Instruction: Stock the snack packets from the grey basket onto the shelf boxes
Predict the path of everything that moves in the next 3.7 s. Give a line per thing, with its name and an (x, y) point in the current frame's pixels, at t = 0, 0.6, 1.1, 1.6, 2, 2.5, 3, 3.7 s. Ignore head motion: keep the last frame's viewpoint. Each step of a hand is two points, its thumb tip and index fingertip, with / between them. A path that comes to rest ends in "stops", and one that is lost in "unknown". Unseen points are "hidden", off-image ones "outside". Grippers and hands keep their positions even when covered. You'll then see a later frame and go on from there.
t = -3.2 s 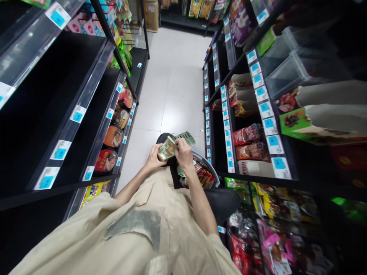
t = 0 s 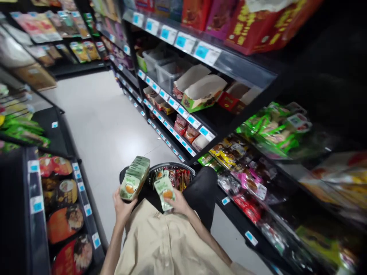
green snack display box: (134, 180) (136, 178) (136, 178) (135, 179) (135, 178) (134, 175) (134, 181) (140, 174)
green egg snack packets: (165, 192) (162, 178) (181, 174) (183, 175) (148, 186) (124, 187) (122, 191) hidden
right hand: (164, 200)/(165, 193) (155, 187)/(162, 181) (178, 187)/(175, 175) (181, 188)/(181, 177) (140, 193)/(143, 184) (129, 188)/(128, 188) (125, 185)/(121, 185) (135, 191)/(137, 192)

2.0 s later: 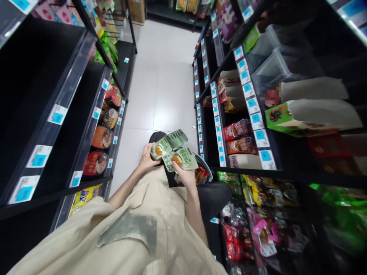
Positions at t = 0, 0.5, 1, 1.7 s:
green egg snack packets: (180, 160) (158, 145) (159, 148) hidden
right hand: (172, 160)/(176, 155) (161, 149)/(160, 149) (163, 145)/(160, 143) (161, 154)/(164, 156)

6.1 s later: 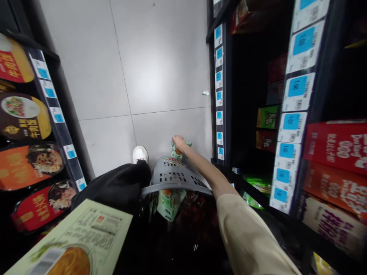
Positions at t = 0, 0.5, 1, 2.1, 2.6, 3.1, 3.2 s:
green snack display box: hidden hidden hidden (133, 236) (127, 220) (125, 224) (120, 232)
green egg snack packets: (179, 151) (228, 135) hidden hidden hidden hidden hidden
right hand: (169, 144)/(170, 140) (234, 136)/(239, 124) unknown

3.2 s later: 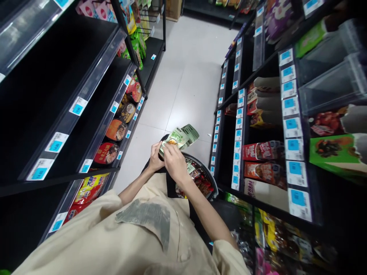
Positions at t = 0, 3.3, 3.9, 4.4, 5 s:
green egg snack packets: hidden (199, 188) (169, 209) (190, 183) (188, 168)
right hand: (166, 154)/(161, 149) (206, 193)/(211, 189) (165, 211)/(164, 202) (182, 185)/(186, 178) (179, 169)/(183, 161)

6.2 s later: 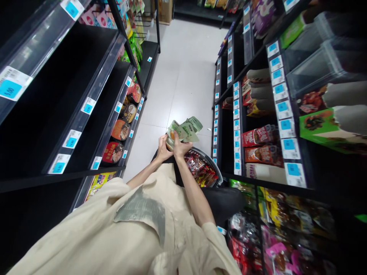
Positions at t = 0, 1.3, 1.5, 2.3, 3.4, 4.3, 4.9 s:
green egg snack packets: (180, 134) (195, 129) (178, 136) (173, 140) hidden hidden hidden
right hand: (177, 130)/(179, 131) (194, 130)/(199, 129) (179, 136)/(182, 136) (171, 143)/(170, 139) (197, 159)/(195, 158) (181, 153)/(183, 152) (195, 162)/(195, 161)

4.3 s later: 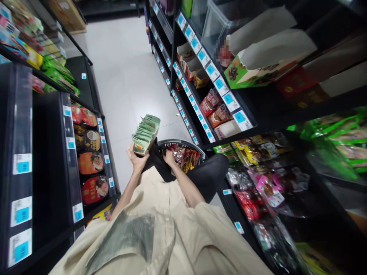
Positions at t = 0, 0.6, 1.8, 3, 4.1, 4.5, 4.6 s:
green egg snack packets: hidden (171, 158) (184, 162) (177, 159) (141, 139) (142, 143) (142, 143)
right hand: (161, 152)/(163, 149) (173, 153)/(175, 152) (188, 153)/(185, 151) (173, 158)/(171, 152) (146, 130)/(140, 129) (140, 138)/(137, 143) (141, 137)/(139, 143)

